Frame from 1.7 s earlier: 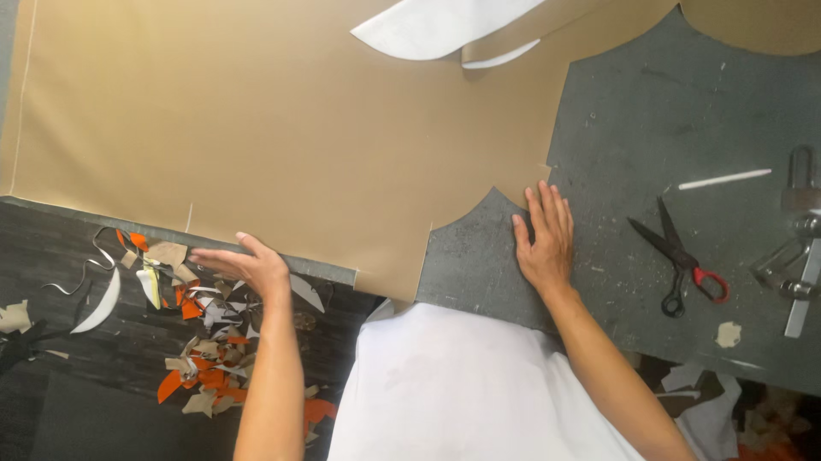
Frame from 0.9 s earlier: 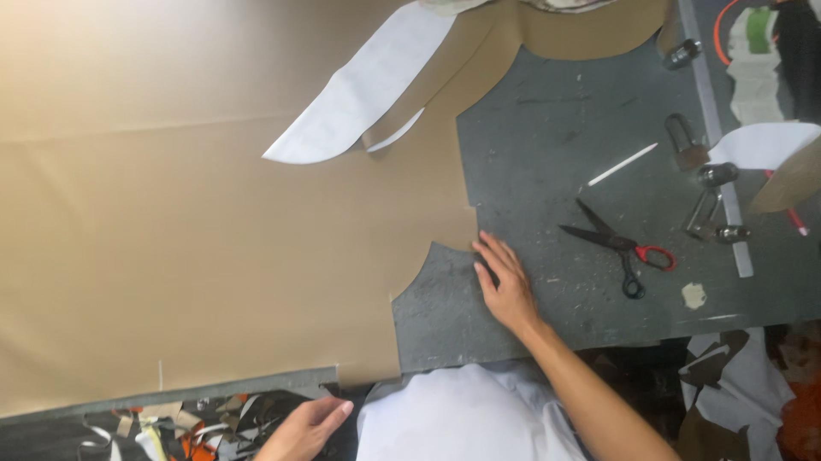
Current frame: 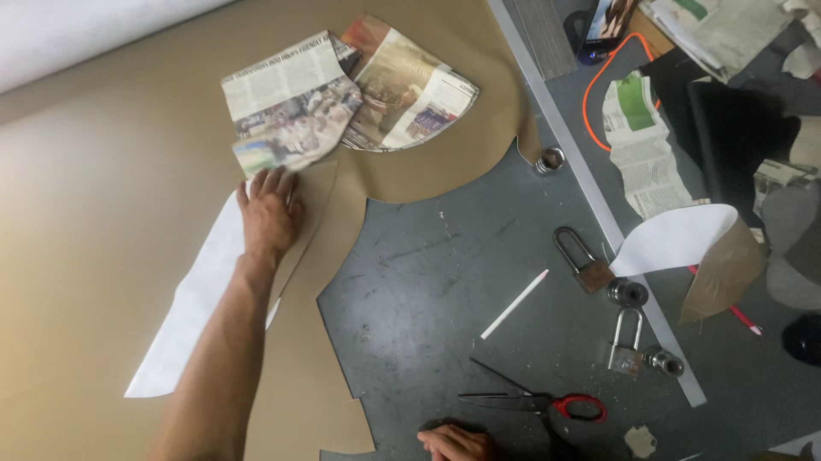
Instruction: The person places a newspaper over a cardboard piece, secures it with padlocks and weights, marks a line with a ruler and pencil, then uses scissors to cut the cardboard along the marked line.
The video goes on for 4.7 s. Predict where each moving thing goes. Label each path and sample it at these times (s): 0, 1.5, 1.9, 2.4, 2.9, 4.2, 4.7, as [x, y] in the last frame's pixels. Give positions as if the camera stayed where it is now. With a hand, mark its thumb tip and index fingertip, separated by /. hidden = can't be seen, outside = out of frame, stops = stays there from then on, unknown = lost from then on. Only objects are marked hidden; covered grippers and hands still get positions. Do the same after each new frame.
newspaper pattern piece: [290, 105] outside outside outside outside outside outside
left hand: [295, 202]/[294, 180] outside outside outside outside outside outside
right hand: [434, 440]/[427, 434] outside outside outside outside outside outside

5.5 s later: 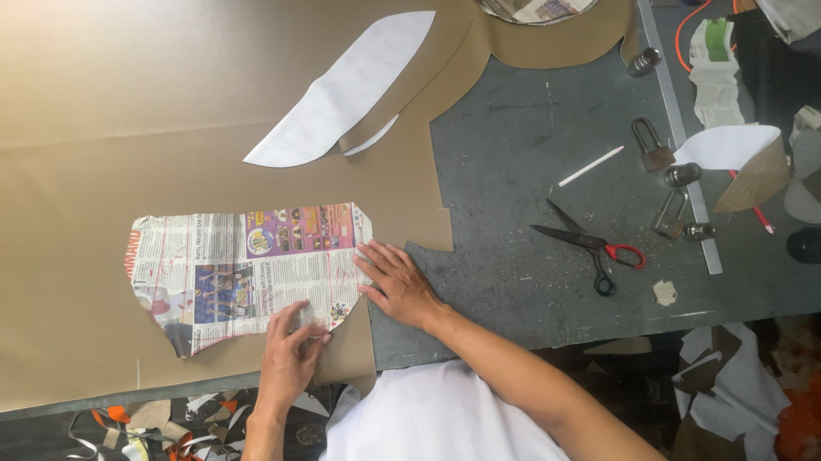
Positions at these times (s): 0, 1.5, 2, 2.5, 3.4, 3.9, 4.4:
newspaper pattern piece: [249, 271] [223, 310] [215, 295] [205, 278] [208, 291] [208, 289] [213, 279]
left hand: [326, 340]/[323, 332] [227, 332]/[199, 319] [156, 307]/[121, 302] [101, 290]/[80, 289] [92, 310]/[84, 312] [101, 301]/[85, 297] [325, 320]/[319, 294]
right hand: [361, 291]/[354, 257] [337, 310]/[330, 287] [317, 328]/[323, 276] [319, 314]/[327, 259] [323, 320]/[328, 263] [332, 314]/[343, 255] [337, 308]/[346, 249]

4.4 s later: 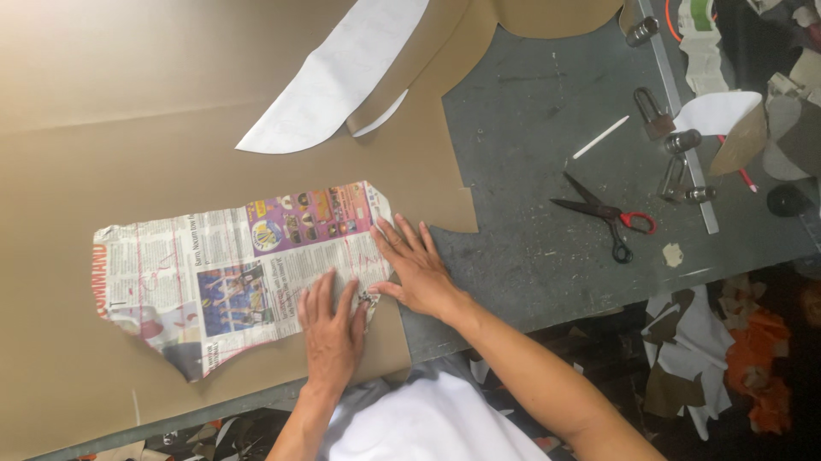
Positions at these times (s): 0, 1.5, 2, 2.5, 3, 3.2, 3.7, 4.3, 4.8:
newspaper pattern piece: [246, 271] [274, 274] [280, 273] [281, 280] [278, 277] stops
left hand: [364, 304]/[356, 277] [383, 331]/[364, 284] [384, 337]/[365, 289] [386, 342]/[367, 291] [388, 345]/[366, 282] stops
right hand: [372, 291]/[375, 227] [362, 215]/[368, 198] [374, 210]/[382, 197] [382, 193]/[383, 189] [382, 182]/[382, 179] [380, 181]/[380, 176] [384, 190]/[375, 181] [381, 195]/[383, 189] [383, 188]/[387, 181]

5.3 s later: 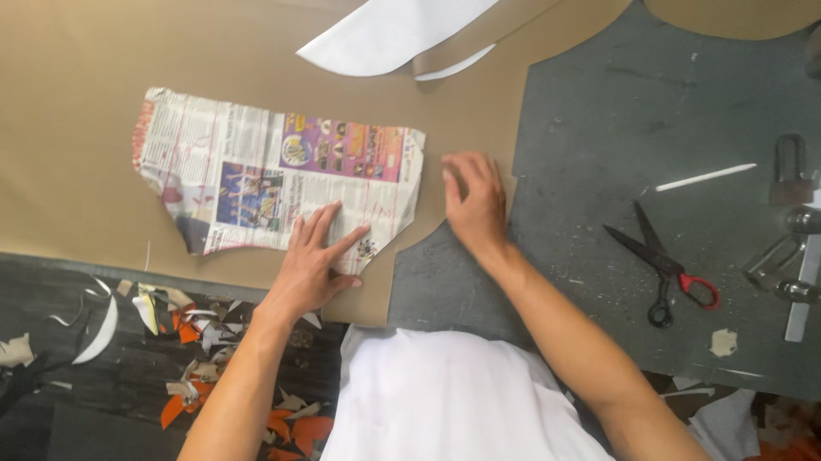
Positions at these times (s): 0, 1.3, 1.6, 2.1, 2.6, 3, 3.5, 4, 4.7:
newspaper pattern piece: [278, 177] [257, 187] [261, 186] [259, 185] [270, 185] stops
left hand: [356, 288]/[366, 228] [190, 260]/[180, 208] [184, 260]/[186, 209] [201, 249]/[149, 219] [208, 249]/[195, 236] [193, 245]/[192, 247] [186, 244]/[185, 241] [180, 267]/[175, 247] [177, 265]/[178, 226]
right hand: [445, 179]/[445, 165] [334, 285]/[359, 219] [334, 285]/[360, 220] [339, 285]/[368, 220] [344, 283]/[373, 220] [340, 283]/[369, 219] stops

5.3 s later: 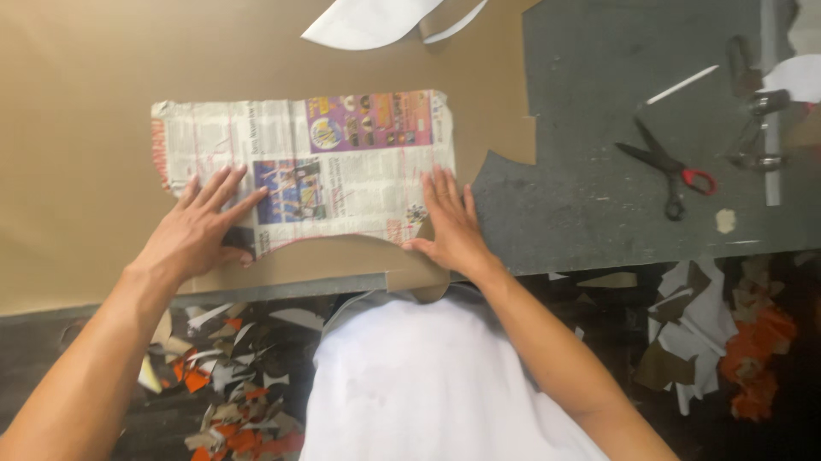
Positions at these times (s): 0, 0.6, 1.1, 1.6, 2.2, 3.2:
newspaper pattern piece: [308, 166] [319, 167] [324, 164] [328, 153] [332, 161] [324, 165]
right hand: [409, 249]/[430, 174] [408, 254]/[432, 178] [412, 253]/[434, 175] [420, 241]/[448, 170] [419, 247]/[445, 174] [420, 252]/[452, 178]

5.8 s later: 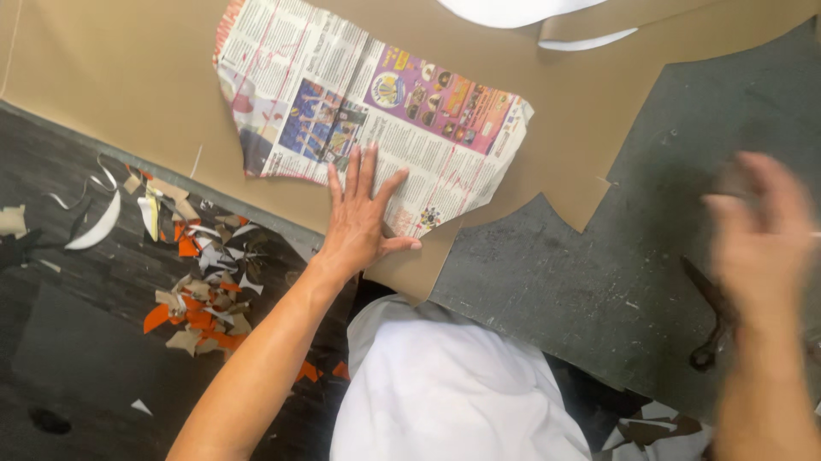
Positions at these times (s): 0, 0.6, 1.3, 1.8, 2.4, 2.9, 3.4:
newspaper pattern piece: [367, 118] [344, 120] [357, 109] stops
silver padlock: outside outside outside [786, 250] [653, 187] [308, 124] [244, 120]
left hand: [418, 248]/[402, 168] [413, 255]/[380, 166] [395, 223]/[365, 161] [303, 174]/[285, 145] [258, 183]/[254, 140] [241, 168]/[242, 124] [224, 153]/[215, 126]
right hand: [674, 199]/[694, 162] [438, 241]/[436, 200] outside unknown

